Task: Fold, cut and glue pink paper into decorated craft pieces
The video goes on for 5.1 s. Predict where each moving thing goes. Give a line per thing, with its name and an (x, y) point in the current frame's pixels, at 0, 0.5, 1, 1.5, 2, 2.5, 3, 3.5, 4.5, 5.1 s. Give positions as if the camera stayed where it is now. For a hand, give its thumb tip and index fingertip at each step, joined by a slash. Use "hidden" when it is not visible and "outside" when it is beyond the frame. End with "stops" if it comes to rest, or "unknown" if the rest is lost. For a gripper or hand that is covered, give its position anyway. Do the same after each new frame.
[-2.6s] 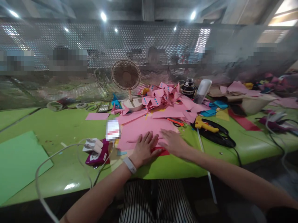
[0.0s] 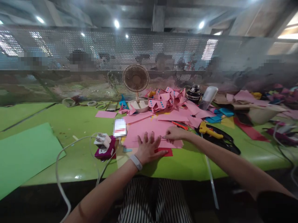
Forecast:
folded pink paper triangle: (156, 138) (157, 138) (157, 136) (157, 138) (155, 136) (159, 136) (153, 137) (152, 136) (155, 128) (157, 135)
right hand: (164, 139)/(168, 141) (166, 141)/(173, 143) (181, 139)/(188, 141) (163, 143)/(169, 143) (164, 142)/(169, 143) (165, 142)/(169, 142) (164, 142)/(168, 143) (164, 142)/(169, 143) (159, 130)/(162, 132) (168, 135)/(154, 131)

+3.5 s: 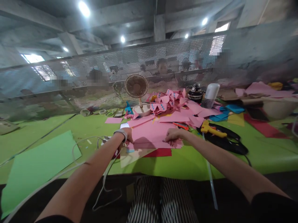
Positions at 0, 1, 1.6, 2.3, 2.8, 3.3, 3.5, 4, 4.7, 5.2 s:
folded pink paper triangle: (152, 138) (153, 129) (154, 136) (154, 138) (152, 127) (157, 131) (157, 131) (159, 134) (150, 123) (153, 123)
right hand: (163, 143)/(168, 144) (156, 131)/(160, 133) (166, 136)/(151, 132) (158, 141)/(152, 141) (156, 135)/(157, 136) (156, 132)/(161, 131) (156, 132)/(159, 130) (159, 127)/(160, 128) (163, 121)/(164, 118) (163, 122)/(162, 123)

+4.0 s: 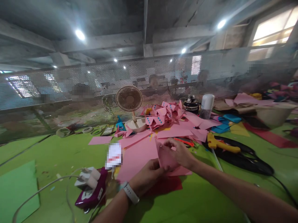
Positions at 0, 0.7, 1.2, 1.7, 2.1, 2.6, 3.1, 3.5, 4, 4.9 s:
folded pink paper triangle: (164, 156) (151, 141) (155, 142) stops
left hand: (170, 165)/(174, 166) (150, 145)/(152, 148) (152, 146)/(153, 151) (151, 147)/(153, 150) (152, 146)/(152, 153) (152, 147)/(154, 152) (155, 148)/(157, 152) (155, 148)/(159, 152) (156, 148)/(159, 154) (152, 147)/(153, 153)
right hand: (163, 146)/(163, 148) (167, 138)/(166, 134) (167, 139)/(166, 140) (168, 138)/(167, 142) (168, 138)/(169, 142) (170, 137)/(170, 140) (160, 153)/(158, 155) (161, 150)/(159, 156) (161, 148)/(162, 154) (171, 134)/(173, 138)

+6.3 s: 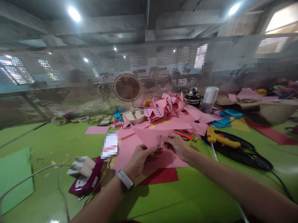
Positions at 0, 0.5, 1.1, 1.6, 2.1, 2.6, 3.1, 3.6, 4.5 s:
folded pink paper triangle: (152, 138) (152, 138) (150, 135) (151, 139) (154, 130) (153, 133) (151, 134) (150, 134) (148, 134)
dark-handled scissors: (183, 136) (183, 136) (183, 136) (183, 136) (183, 136) (183, 136) (183, 136) (183, 136) (177, 132)
left hand: (158, 146)/(158, 147) (158, 148)/(159, 152) (155, 147)/(157, 149) (154, 152)/(155, 153) (146, 140)/(151, 142) (148, 143)/(147, 145) (145, 139)/(147, 143) unknown
right hand: (162, 137)/(164, 142) (162, 136)/(165, 142) (169, 128)/(169, 130) (166, 137)/(162, 142) (161, 139)/(165, 144) (166, 130)/(167, 133) (193, 107)/(194, 106) (188, 124)/(187, 127) (188, 138)/(186, 138)

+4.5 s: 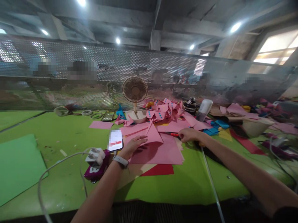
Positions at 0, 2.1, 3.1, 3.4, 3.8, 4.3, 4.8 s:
folded pink paper triangle: (152, 134) (152, 135) (161, 135) (161, 135) (160, 136) (144, 129) (142, 128)
dark-handled scissors: (176, 135) (175, 135) (170, 132) (169, 133) (169, 134) (163, 145) (162, 147)
left hand: (148, 138)/(148, 136) (145, 139)/(144, 142) (157, 142)/(158, 144) (156, 142)/(157, 144) (158, 145)/(160, 147) (145, 136)/(146, 138) (143, 135)/(145, 138)
right hand: (184, 141)/(182, 140) (173, 137)/(174, 136) (169, 136)/(173, 125) (168, 138)/(171, 127) (166, 139)/(169, 129) (162, 149)/(164, 145) (162, 151)/(162, 149)

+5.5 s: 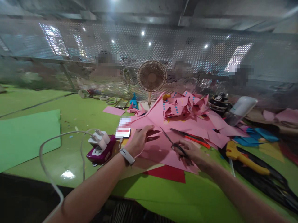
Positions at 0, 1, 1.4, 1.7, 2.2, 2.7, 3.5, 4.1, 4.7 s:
folded pink paper triangle: (153, 116) (155, 117) (156, 116) (155, 115) (156, 115) (158, 115) (159, 116) (163, 118) (165, 118)
left hand: (153, 126)/(155, 129) (155, 127)/(156, 130) (154, 127)/(155, 129) (154, 129)/(156, 131) (154, 127)/(155, 131) (156, 130)/(157, 132) (156, 130)/(157, 132) (158, 131)/(159, 134) (159, 133)/(160, 137)

